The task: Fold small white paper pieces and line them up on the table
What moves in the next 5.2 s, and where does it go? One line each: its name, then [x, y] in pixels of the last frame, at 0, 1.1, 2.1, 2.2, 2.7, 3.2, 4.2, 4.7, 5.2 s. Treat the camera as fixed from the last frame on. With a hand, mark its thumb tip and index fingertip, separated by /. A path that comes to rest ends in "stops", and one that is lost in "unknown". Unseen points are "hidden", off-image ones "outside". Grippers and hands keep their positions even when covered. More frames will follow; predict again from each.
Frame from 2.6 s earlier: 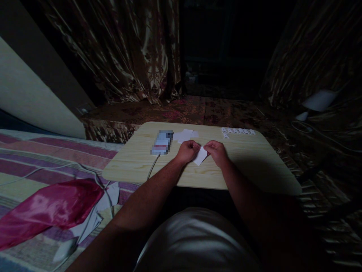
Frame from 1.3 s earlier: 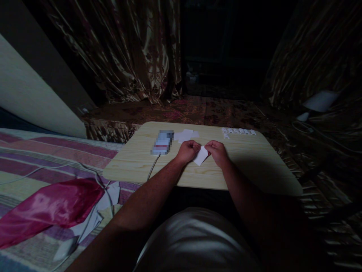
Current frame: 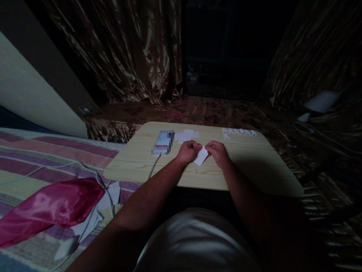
small white paper piece: [201, 156] [202, 155] [204, 145] [204, 146] [201, 142] [201, 142] [201, 145] stops
left hand: [203, 146]/[198, 149] [202, 147]/[200, 146] [200, 147]/[200, 143] [200, 147]/[200, 144] [198, 143]/[196, 142] [198, 145]/[197, 142] [202, 146]/[201, 142] stops

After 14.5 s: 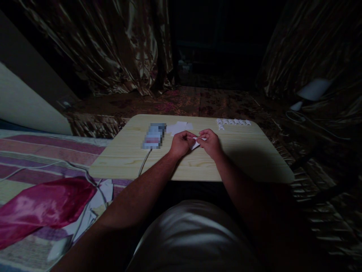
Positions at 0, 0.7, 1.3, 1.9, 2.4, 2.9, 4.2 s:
right hand: [197, 138]/[200, 135] [199, 138]/[203, 133] [204, 135]/[206, 130] [199, 137]/[201, 139] [197, 138]/[199, 142] [198, 138]/[198, 141] [202, 135]/[200, 136]

